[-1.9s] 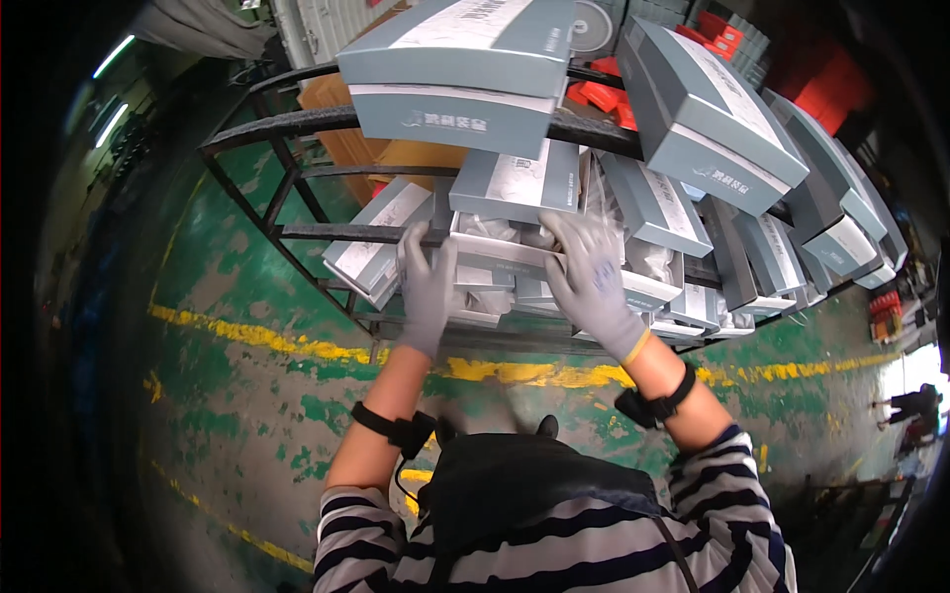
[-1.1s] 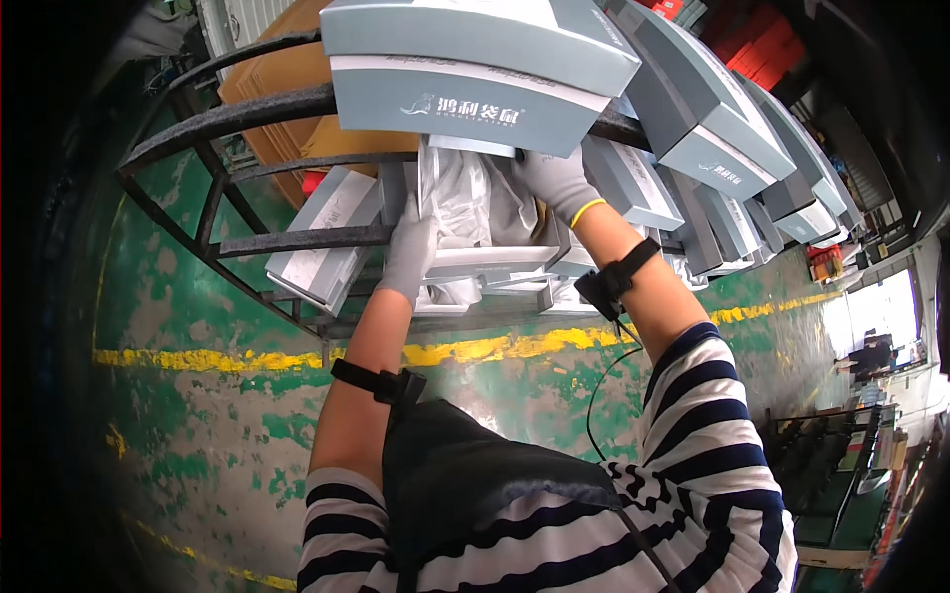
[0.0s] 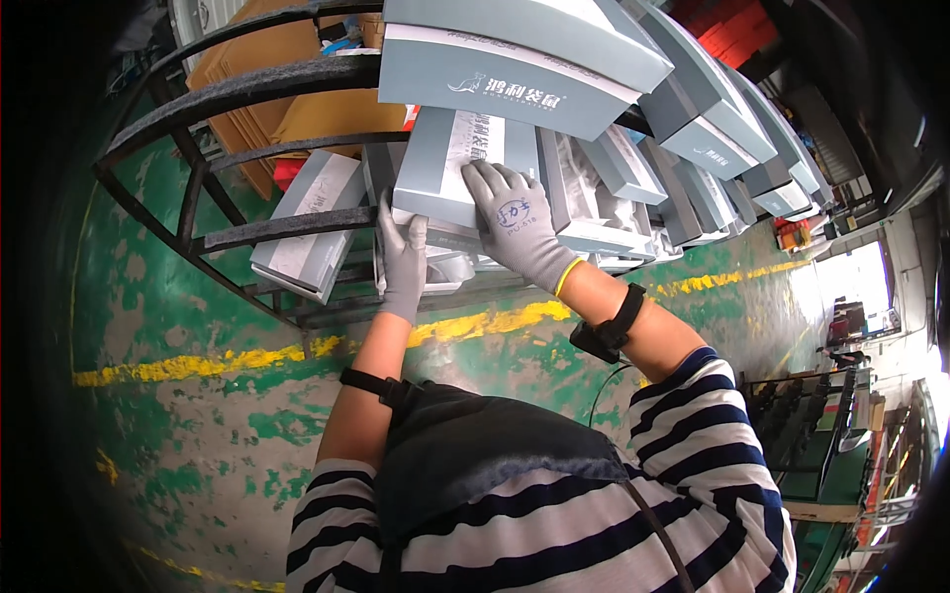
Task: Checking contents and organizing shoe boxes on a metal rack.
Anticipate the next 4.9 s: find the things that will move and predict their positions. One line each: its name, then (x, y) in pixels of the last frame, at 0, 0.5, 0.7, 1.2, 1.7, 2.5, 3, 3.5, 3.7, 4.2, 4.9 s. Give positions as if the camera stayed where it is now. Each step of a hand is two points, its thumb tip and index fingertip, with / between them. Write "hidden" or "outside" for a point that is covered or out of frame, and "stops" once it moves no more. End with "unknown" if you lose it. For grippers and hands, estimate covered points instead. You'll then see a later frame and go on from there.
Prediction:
gray-blue shoe box with white stripe: (468, 178) (478, 177) (470, 183) (451, 168) (450, 157) (421, 160) (454, 169) (462, 172) (464, 166) (467, 167) (504, 174)
left hand: (424, 216)/(388, 192) (414, 146)/(411, 124) (417, 169)/(412, 139) (378, 162)/(379, 144) (380, 150)/(383, 159) (378, 74)/(384, 95) (404, 137)/(379, 122) (403, 138)/(394, 126) (410, 141)/(389, 118) (410, 137)/(401, 120) (451, 241)/(496, 180)
right hand: (484, 219)/(471, 169) (483, 228)/(465, 164) (501, 228)/(514, 166) (478, 227)/(490, 207) (475, 198)/(482, 199) (467, 216)/(488, 200) (456, 231)/(489, 217) (480, 219)/(500, 226) (486, 213)/(509, 219) (506, 232)/(515, 213) (502, 243)/(484, 218)

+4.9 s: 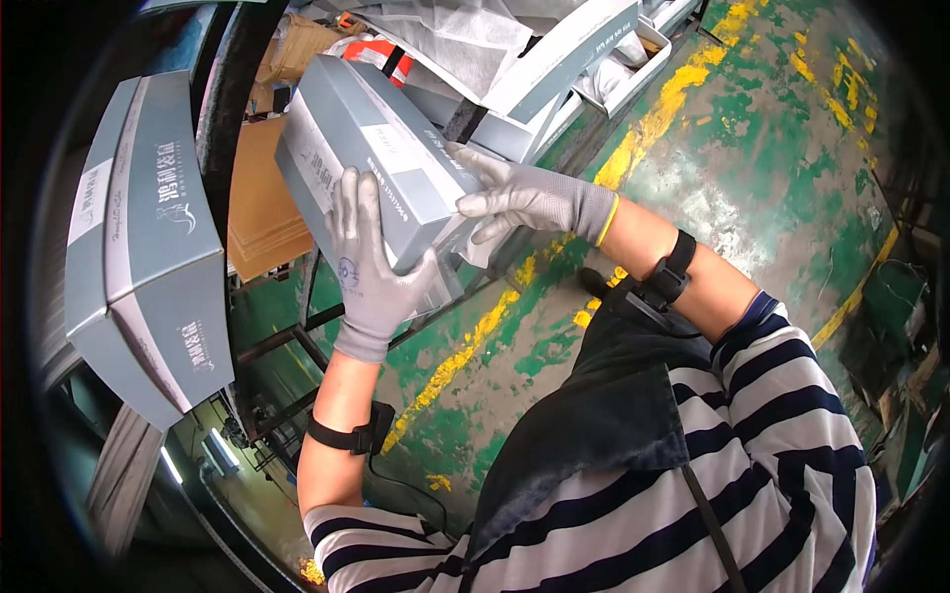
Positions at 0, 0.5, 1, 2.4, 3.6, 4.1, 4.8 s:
gray-blue shoe box with white stripe: (371, 163) (379, 171) (420, 160) (363, 214) stops
gray-blue shoe box with white stripe: (505, 42) (505, 42) (505, 42) outside outside outside outside
left hand: (426, 249)/(375, 175) (401, 234)/(354, 175) (405, 162)/(355, 141) (393, 283)/(370, 250) (547, 61)/(526, 89) (535, 67)/(512, 78) (436, 8)/(430, 15)
right hand: (459, 206)/(455, 157) (504, 140)/(466, 162) (567, 139)/(544, 176) outside outside (567, 19)/outside outside

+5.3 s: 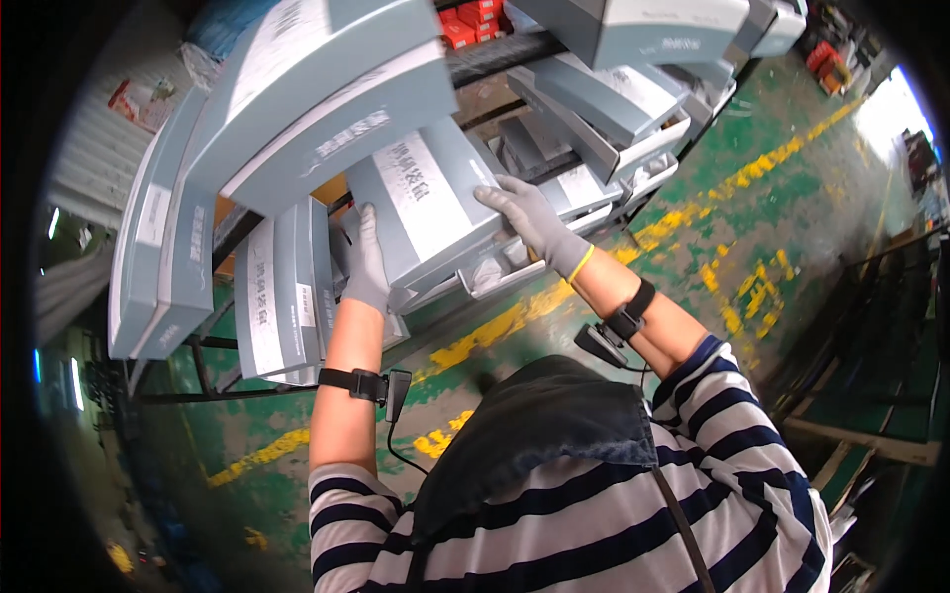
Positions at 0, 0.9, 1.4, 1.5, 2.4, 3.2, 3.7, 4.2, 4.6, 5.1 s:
gray-blue shoe box with white stripe: (426, 203) (413, 195) (388, 242) (388, 214) stops
gray-blue shoe box with white stripe: (609, 110) (609, 110) (609, 110) (609, 110) (586, 137) (595, 122) (577, 112) (592, 134) (572, 140) (517, 154)
left hand: (375, 203)/(395, 204) (366, 117)/(351, 109) (391, 220)/(366, 183) (433, 227)/(410, 181) (536, 173)/(513, 152) (562, 193)/(524, 200) (580, 183)/(540, 199) (544, 197)/(509, 191) (524, 112)/(514, 114) (475, 116)/(463, 122)
right hand: (481, 193)/(487, 188) (468, 214)/(467, 182) (509, 217)/(499, 196) (623, 183)/(611, 162) (623, 91)/(602, 66) (599, 139)/(585, 107) (598, 177)/(575, 130) (612, 178)/(592, 134) (613, 108)/(601, 110) (578, 102)/(573, 103)

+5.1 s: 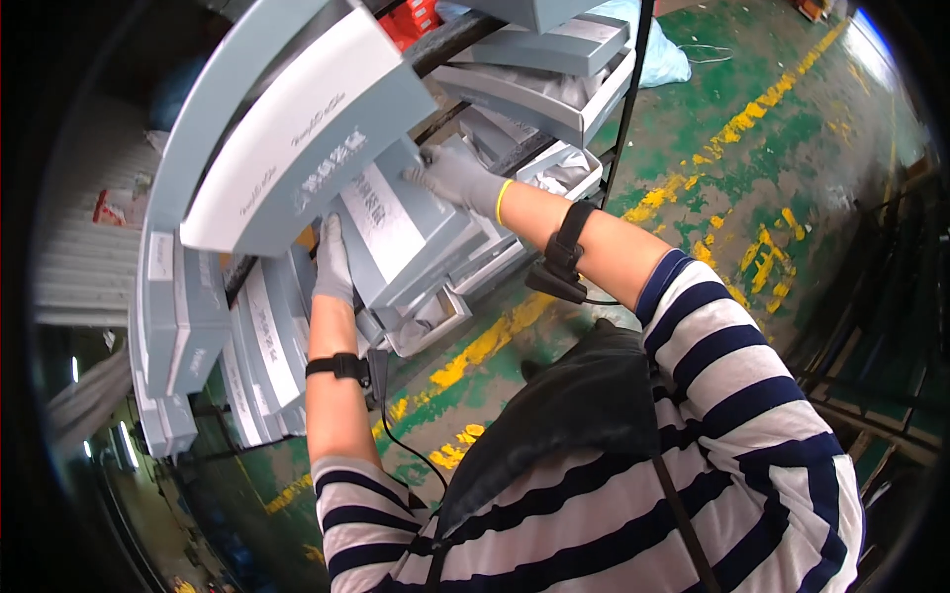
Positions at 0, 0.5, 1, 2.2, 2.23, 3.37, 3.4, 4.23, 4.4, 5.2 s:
gray-blue shoe box with white stripe: (398, 227) (392, 225) (380, 238) (341, 270) stops
gray-blue shoe box with white stripe: (537, 77) (537, 77) (537, 77) (553, 86) (553, 86) (521, 105) (495, 109) (522, 102) (519, 105) (523, 111)
left hand: (333, 218)/(339, 215) (339, 227)/(357, 220) (326, 204)/(310, 191) (535, 124)/(491, 120) (528, 113)/(492, 115) (476, 114)/(453, 102) (477, 125)/(452, 108) (546, 186)/(496, 173) (530, 176)/(481, 176) (459, 124)/(460, 121)
right hand: (403, 180)/(419, 166) (429, 228)/(453, 206) (399, 192)/(404, 144) (588, 61)/(559, 35) (584, 63)/(554, 36) (521, 111)/(493, 89) (515, 102)/(488, 80) (525, 142)/(499, 115) (539, 149)/(498, 114) (597, 104)/(603, 97)

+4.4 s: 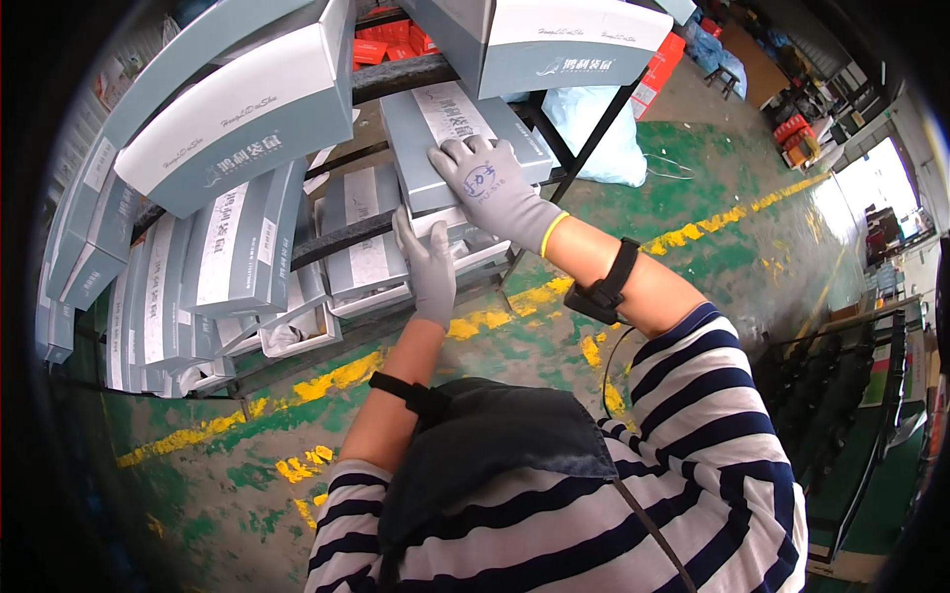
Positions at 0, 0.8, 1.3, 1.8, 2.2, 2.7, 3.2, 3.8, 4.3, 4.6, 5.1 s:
gray-blue shoe box with white stripe: (243, 240) (243, 240) (243, 240) (243, 240) (243, 240) (243, 240) (266, 227) (277, 219) (261, 225) (260, 255) (248, 255)
gray-blue shoe box with white stripe: (465, 156) (466, 162) (458, 169) (434, 172) (440, 158) (438, 181) (453, 173) (464, 174) (464, 174) (464, 174) (468, 158)
left hand: (443, 225)/(400, 208) (401, 152)/(406, 148) (418, 164)/(423, 161) (410, 98)/(414, 104) (430, 78)/(434, 79) (388, 111)/(376, 95) (271, 151)/(266, 132) (293, 136)/(290, 147) (290, 122)/(283, 135) (276, 200)/(271, 184) (307, 221)/(300, 198)
right hand: (460, 203)/(438, 156) (531, 181)/(544, 177) (530, 182)/(537, 181) (475, 155)/(503, 128) (484, 156)/(513, 139) (488, 155)/(488, 121) (490, 156)/(488, 132) (259, 283)/(300, 229) (241, 267)/(289, 229) (266, 269)/(300, 221) (491, 141)/(514, 120)

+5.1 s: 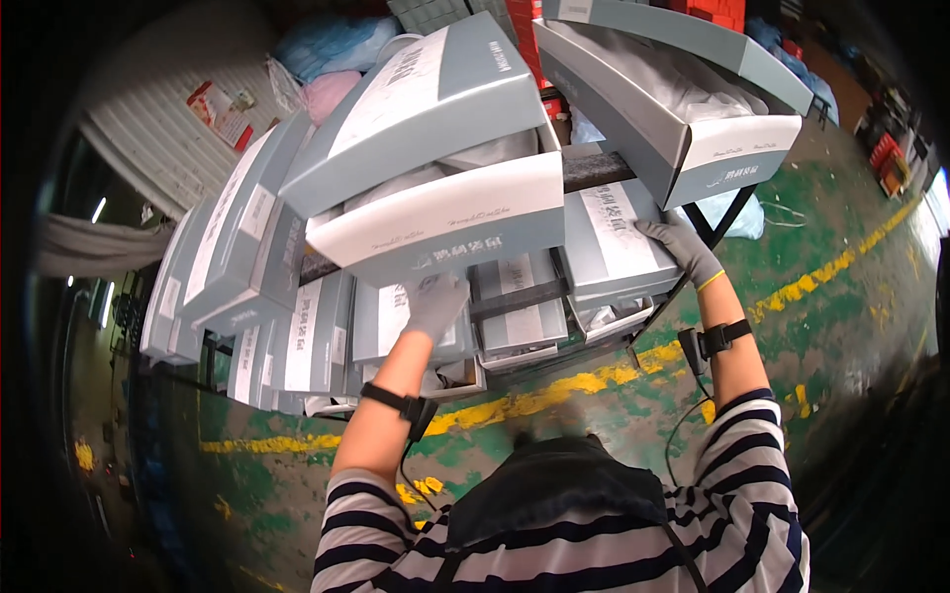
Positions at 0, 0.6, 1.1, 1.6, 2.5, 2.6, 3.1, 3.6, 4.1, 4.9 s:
gray-blue shoe box with white stripe: (408, 319) (446, 338) stops
gray-blue shoe box with white stripe: (616, 237) (581, 263) stops
gray-blue shoe box with white stripe: (675, 104) (675, 104) (668, 88) (674, 71) (675, 100) (677, 98) (680, 101) (667, 98) (669, 82) (602, 105)
left hand: (464, 289)/(453, 265) (497, 358)/(517, 338) (740, 185)/(741, 113) (710, 151)/(691, 115) (663, 157)/(620, 84) (656, 156)/(647, 92) (662, 151)/(639, 94) (664, 152)/(643, 83) (735, 151)/(726, 57) (714, 103)/(709, 92)
right hand: (637, 223)/(652, 197) (767, 272)/(777, 224) (743, 100)/(716, 31) outside (688, 145)/(692, 96) (699, 147)/(698, 89) (780, 165)/(750, 57) (767, 153)/(744, 67) (718, 160)/(728, 109) (604, 29)/(594, 32)

